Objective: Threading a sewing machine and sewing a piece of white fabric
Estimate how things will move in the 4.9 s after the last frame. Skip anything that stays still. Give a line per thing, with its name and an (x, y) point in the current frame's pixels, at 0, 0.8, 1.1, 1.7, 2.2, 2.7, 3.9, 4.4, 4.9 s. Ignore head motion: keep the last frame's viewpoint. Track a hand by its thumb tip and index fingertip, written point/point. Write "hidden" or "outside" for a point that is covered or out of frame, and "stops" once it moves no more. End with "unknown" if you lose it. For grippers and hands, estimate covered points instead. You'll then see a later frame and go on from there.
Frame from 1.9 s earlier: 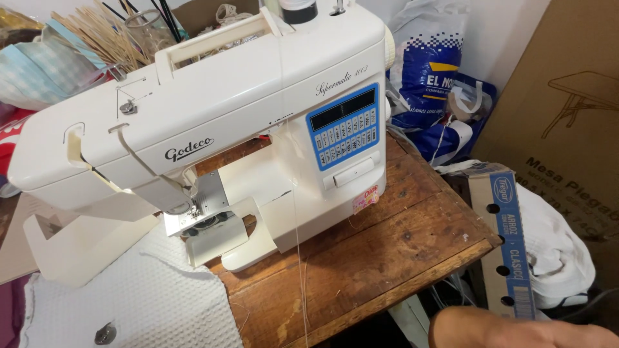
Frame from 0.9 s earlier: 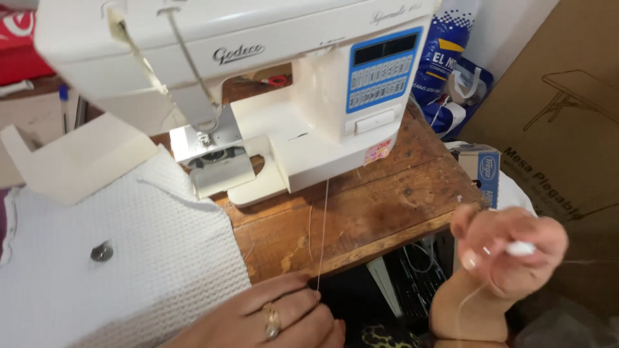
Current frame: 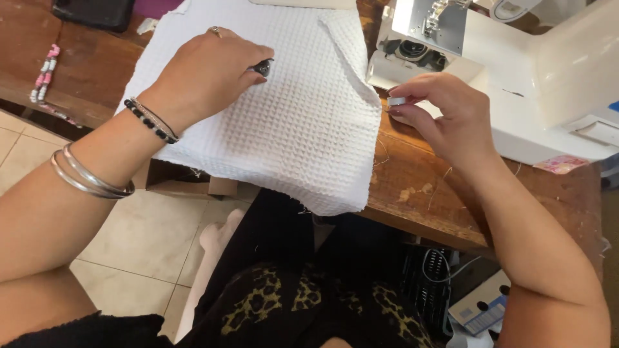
metal bobbin case: (262, 68) (454, 83) (443, 87) (443, 96) (439, 87) (429, 87) (429, 80) (417, 18) (415, 38)
bobbin of white thread: (397, 101) (464, 91) (447, 101) hidden hidden hidden hidden hidden hidden
left hand: (260, 75)/(259, 61) (443, 88)/(466, 77) (435, 98)/(452, 88) (434, 105)/(455, 93) (434, 95)/(444, 80) (427, 103)/(446, 79) (429, 98)/(438, 74) (426, 25)/(438, 8) (411, 52)/(403, 62)
right hand: (395, 104)/(394, 94) (459, 92)/(480, 82) (440, 105)/(453, 93) (448, 95)/(457, 98) (442, 103)/(461, 92) (435, 103)/(440, 100) (453, 115)/(458, 113) (384, 222)/(378, 195) (396, 245)/(376, 275)

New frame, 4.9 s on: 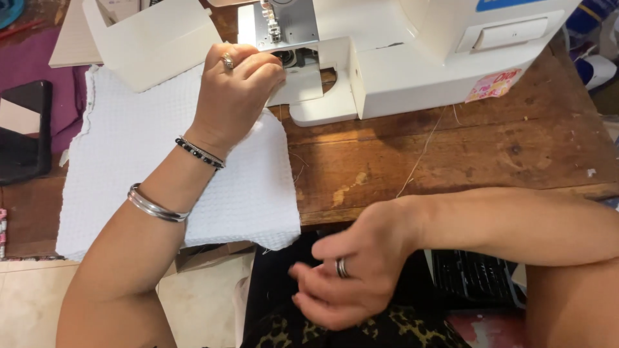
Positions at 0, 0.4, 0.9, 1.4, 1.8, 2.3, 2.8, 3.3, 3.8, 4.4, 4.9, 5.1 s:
metal bobbin case: (266, 53) (287, 58) stops
left hand: (279, 64)/(274, 77) (284, 66)/(279, 76) (293, 60)/(256, 32) (289, 69)/(269, 30) (296, 60)/(266, 41) (286, 51)/(256, 2) (283, 50)/outside (277, 81)/(263, 85) (284, 86)/(284, 92) (287, 103)/(294, 102) (262, 66)/(274, 69) (252, 42)/(258, 41)
right hand: (307, 274)/(298, 314) (293, 235)/(317, 210) (288, 228)/(316, 210) (288, 234)/(304, 215) (287, 232)/(299, 217) (282, 229)/(297, 214) (277, 229)/(290, 213) (324, 108)/(312, 108) (310, 112)/(308, 105) (315, 113)/(310, 110) (311, 118)/(313, 112) (318, 104)/(316, 98)

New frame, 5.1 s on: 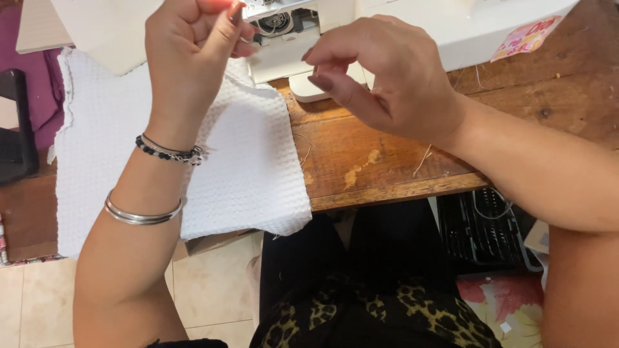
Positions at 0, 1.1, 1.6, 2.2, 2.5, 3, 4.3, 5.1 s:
left hand: (233, 3)/(239, 1) (234, 46)/(253, 75) (298, 31)/(272, 53) (246, 54)/(248, 72) (286, 49)/(259, 66) (281, 48)/(257, 45) (261, 35)/(239, 12) (228, 16)/(224, 36)
right hand: (316, 74)/(313, 67) (325, 50)/(324, 38) (323, 45)/(322, 36) (326, 43)/(326, 36) (321, 47)/(321, 47) (319, 55)/(321, 54) (261, 112)/(286, 61) (279, 122)/(295, 68)

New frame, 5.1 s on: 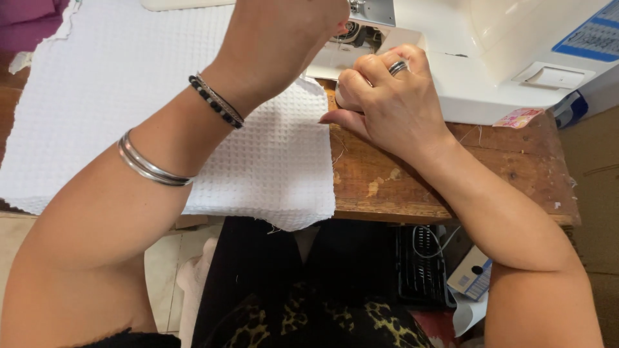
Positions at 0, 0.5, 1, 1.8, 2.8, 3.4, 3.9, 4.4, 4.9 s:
white hinged bobbin cover: (334, 63) (334, 63) (334, 63) (334, 63) (345, 64) (353, 61) (343, 32) stops
strand of white spool thread: (450, 181) (450, 181) (450, 181) (450, 181) (450, 181) (450, 181) (450, 181) (435, 31) outside
left hand: (315, 11)/(313, 26) (343, 32)/(328, 43) (334, 3)/(317, 10) unknown
right hand: (317, 122)/(356, 79) (349, 67)/(371, 49) (391, 40)/(388, 66) (372, 39)/(386, 62) (406, 68)/(380, 73) (469, 13)/(428, 1) outside outside outside

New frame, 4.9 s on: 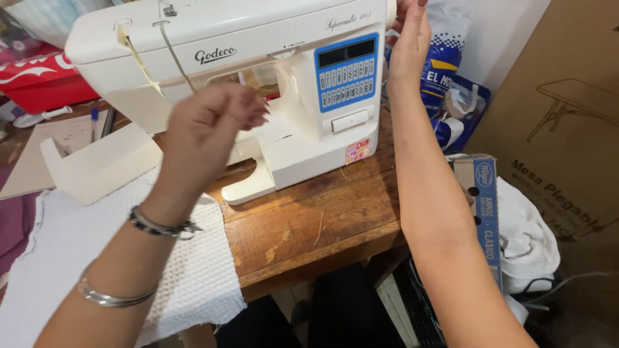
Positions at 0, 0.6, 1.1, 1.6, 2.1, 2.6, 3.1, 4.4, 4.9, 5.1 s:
strand of white spool thread: (208, 91) outside outside outside (161, 6) (129, 12) outside (141, 13) (147, 20) (141, 21)
white sewing machine handwheel: (391, 12) (359, 0) hidden hidden hidden hidden hidden hidden hidden hidden
left hand: (258, 104)/(264, 120) outside outside/(92, 19) outside/(116, 28) outside/(128, 39) (87, 6)/(92, 41) outside (89, 30)/(142, 29) (124, 55)/(155, 32) (121, 48)/(150, 24)
right hand: (424, 7)/(390, 3) outside outside outside (181, 21)/(164, 18) outside/(140, 20) outside (131, 4)/(148, 13) outside/(132, 14) outside/(137, 24)

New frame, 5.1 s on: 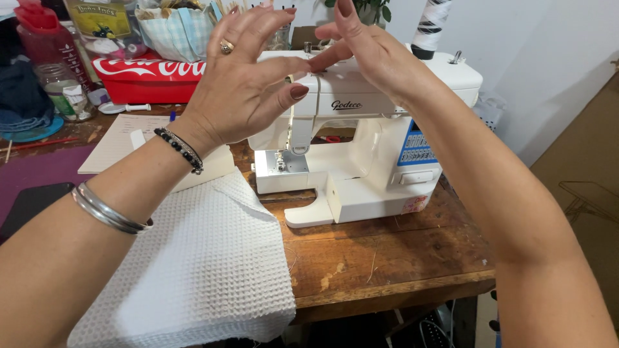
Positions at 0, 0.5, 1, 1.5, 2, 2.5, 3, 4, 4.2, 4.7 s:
strand of white spool thread: (313, 71) (321, 65) (335, 82) (342, 155) (324, 150) (313, 142) (304, 183) (339, 42) (344, 38) (350, 38)
left hand: (303, 88)/(312, 72) (309, 92)/(312, 72) (322, 92)/(322, 69) (346, 159)/(339, 157) (336, 206)/(334, 201) (313, 157)/(319, 177) (306, 154)/(312, 171) (279, 67)/(275, 90) (261, 47)/(264, 63) (288, 48)/(279, 58)
right hand: (345, 6)/(307, 72) (381, 32)/(338, 48) (412, 111)/(367, 93) (353, 154)/(362, 139) (328, 191)/(319, 185) (299, 205)/(300, 207) (292, 224)/(289, 222) (458, 74)/(449, 84) (470, 83)/(458, 88) (487, 57)/(465, 89)

